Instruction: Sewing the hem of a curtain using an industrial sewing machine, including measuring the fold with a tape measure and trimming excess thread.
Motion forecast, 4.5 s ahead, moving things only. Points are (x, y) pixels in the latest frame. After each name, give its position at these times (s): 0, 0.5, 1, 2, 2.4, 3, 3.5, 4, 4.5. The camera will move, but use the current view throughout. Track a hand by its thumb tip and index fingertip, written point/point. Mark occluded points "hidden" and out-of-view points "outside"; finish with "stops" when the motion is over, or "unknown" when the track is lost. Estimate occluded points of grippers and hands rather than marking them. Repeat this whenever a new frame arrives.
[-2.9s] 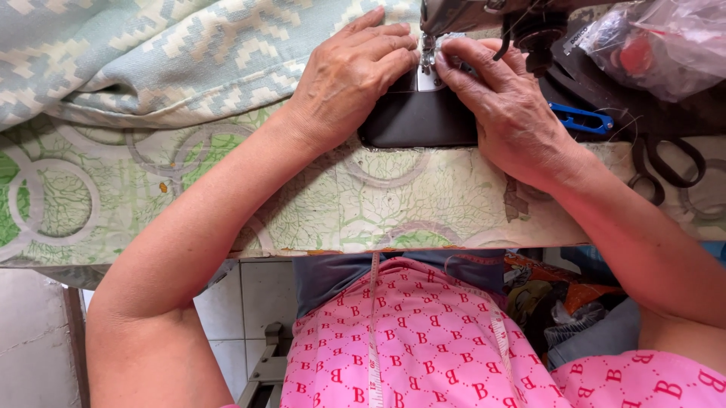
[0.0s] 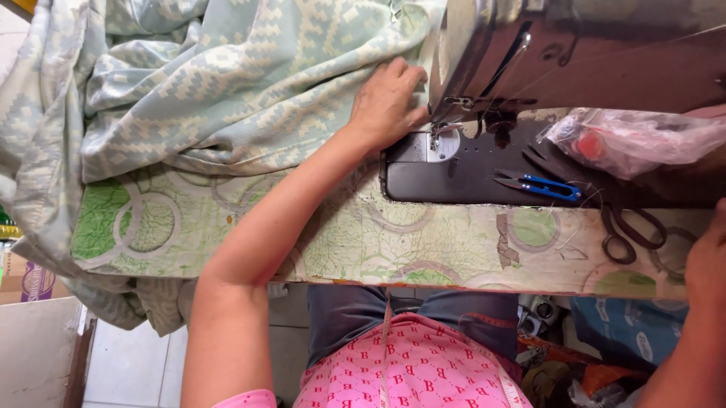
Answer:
pale green patterned curtain: (216, 91) (206, 94) (193, 152) (211, 207) (226, 211) (211, 210) (183, 214) (188, 229) (208, 209)
blue thread snips: (543, 187) (543, 187) (543, 187) (398, 243) (377, 246) (462, 191) (528, 182) (530, 262) (533, 218)
left hand: (423, 107)/(420, 85) (348, 108)/(341, 110) (341, 204)/(349, 204) (356, 257)/(348, 265) (356, 256)/(337, 266) (296, 223)/(294, 226) (269, 227)/(276, 206) (306, 248)/(281, 237) (324, 235)/(319, 225)

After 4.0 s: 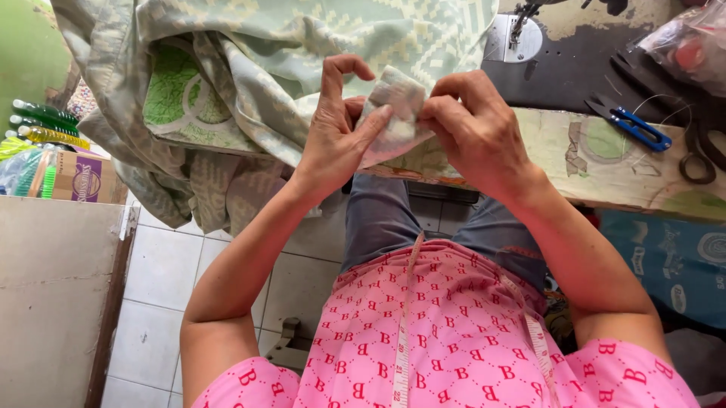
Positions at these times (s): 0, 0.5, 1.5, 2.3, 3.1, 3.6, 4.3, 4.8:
pale green patterned curtain: (278, 68) (282, 76) (281, 90) (292, 97) (306, 124) (311, 126) (308, 108) (312, 120)
blue thread snips: (634, 126) (620, 116) (408, 123) (656, 137) (507, 191) (448, 199) (508, 199) (461, 206)
left hand: (389, 107)/(369, 86) (390, 124)/(388, 108) (380, 114)/(378, 116) (404, 128)/(392, 114) (443, 170)/(433, 169) (422, 176)/(427, 179) (425, 178)/(421, 174) (423, 238)/(424, 227)
right hand: (422, 109)/(428, 112) (615, 126)/(638, 99) (406, 130)/(428, 138) (631, 117)/(649, 117) (476, 192)/(505, 168) (432, 202)/(443, 187) (472, 187)/(484, 178) (439, 205)/(447, 193)

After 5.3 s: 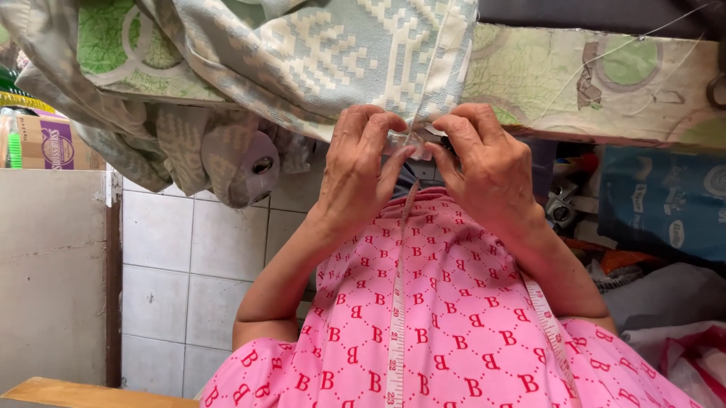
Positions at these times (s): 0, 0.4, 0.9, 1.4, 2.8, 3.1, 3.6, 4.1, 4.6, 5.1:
pale green patterned curtain: (255, 62) (254, 63) (261, 63) (262, 62) (268, 64) (265, 60) (258, 34) outside outside outside
blue thread snips: (446, 143) (461, 125) (455, 140) (436, 139) (441, 152) (427, 147) (457, 137) (666, 19) (661, 52) (661, 52)
left hand: (411, 143)/(401, 127) (423, 138)/(406, 142) (404, 127)/(405, 135) (405, 133)/(403, 136) (406, 142)/(402, 143) (408, 146)/(403, 147) (416, 173)/(408, 177) (455, 101)/(454, 102) (295, 288)/(341, 234) (354, 27)/outside
right hand: (427, 141)/(437, 126) (433, 126)/(450, 109) (432, 139)/(444, 123) (421, 138)/(431, 124) (425, 151)/(431, 137) (420, 149)/(421, 140) (433, 131)/(443, 119) (644, 21)/outside (413, 81)/(406, 83) (431, 103)/(432, 26)

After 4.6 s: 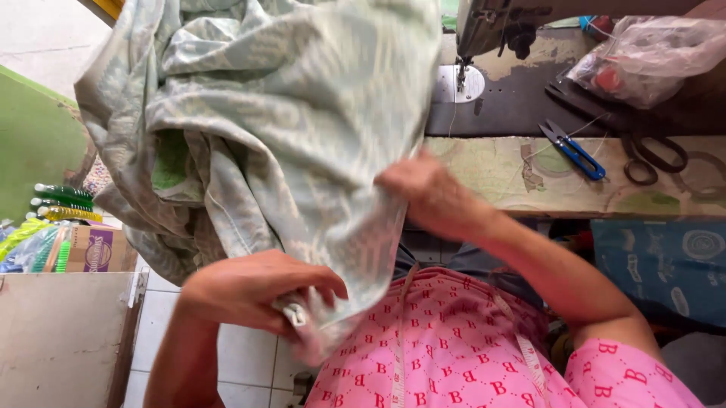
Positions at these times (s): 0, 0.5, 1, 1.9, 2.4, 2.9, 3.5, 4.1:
pale green patterned curtain: (278, 142) (274, 125) (257, 120) (272, 118) (262, 115) (274, 104) (288, 111) (292, 120)
left hand: (302, 348)/(339, 300) (348, 149)/(357, 130) (367, 63)/(364, 45) (303, 55)/(306, 46) (389, 83)/(364, 45) (373, 168)/(417, 87) (345, 169)/(424, 127) (426, 183)/(436, 129)
right hand: (389, 183)/(383, 185) (407, 197)/(400, 147) (382, 153)/(386, 154) (376, 240)/(348, 235) (399, 261)/(368, 211) (382, 246)/(377, 250) (509, 117)/(505, 97) (520, 140)/(539, 127)

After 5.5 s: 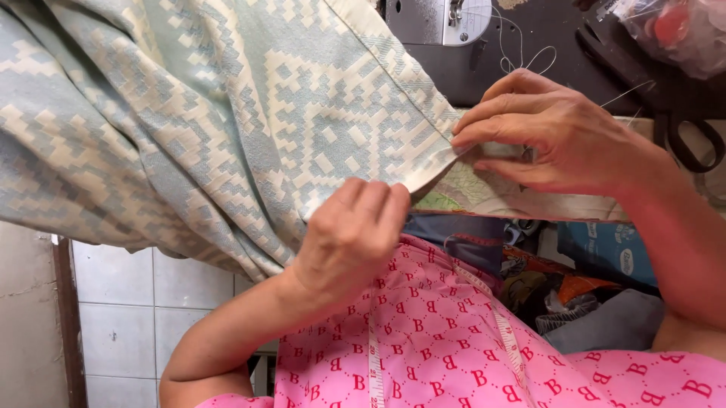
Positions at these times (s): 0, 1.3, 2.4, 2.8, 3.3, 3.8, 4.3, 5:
pale green patterned curtain: (204, 125) (180, 113) (186, 104) (196, 97) (204, 94) (189, 101) (174, 110) (194, 103)
left hand: (382, 192)/(393, 197) (404, 117)/(398, 98) (391, 137)/(416, 104) (432, 112)/(447, 81) (429, 87)/(437, 89) (308, 85)/(331, 101) (390, 112)/(457, 62) (415, 112)/(425, 116)
right hand: (469, 171)/(457, 147) (434, 95)/(447, 100) (471, 101)/(476, 100) (491, 81)/(490, 87) (486, 162)/(484, 139) (435, 146)/(421, 139) (437, 146)/(420, 132) (451, 113)/(453, 94)

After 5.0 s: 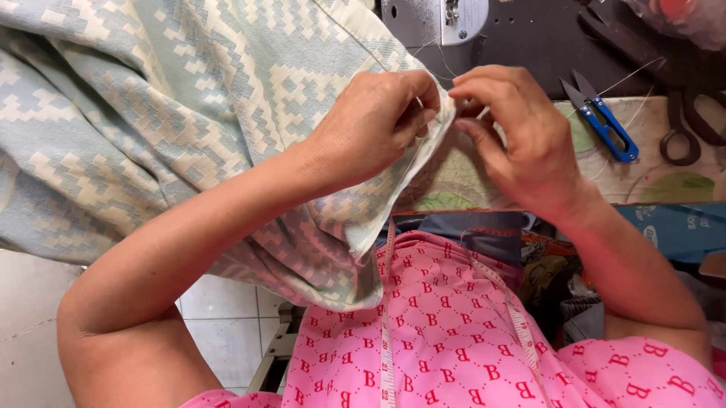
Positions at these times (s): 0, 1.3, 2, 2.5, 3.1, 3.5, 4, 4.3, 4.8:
pale green patterned curtain: (204, 130) (200, 137) (201, 124) (211, 123) (236, 112) (235, 110) (242, 110) (247, 108) (304, 157)
left hand: (420, 114)/(430, 118) (345, 357)/(317, 332) (395, 153)/(420, 107) (464, 149)/(452, 64) (470, 162)/(465, 91) (464, 148)/(456, 90) (465, 143)/(460, 94) (467, 148)/(467, 91) (475, 156)/(462, 113)
right hand: (457, 113)/(456, 95) (436, 96)/(445, 93) (357, 246)/(320, 222) (491, 187)/(461, 182) (474, 78)/(473, 56) (465, 68)/(472, 67) (471, 63)/(471, 59) (476, 52)/(474, 58) (537, 253)/(527, 244)

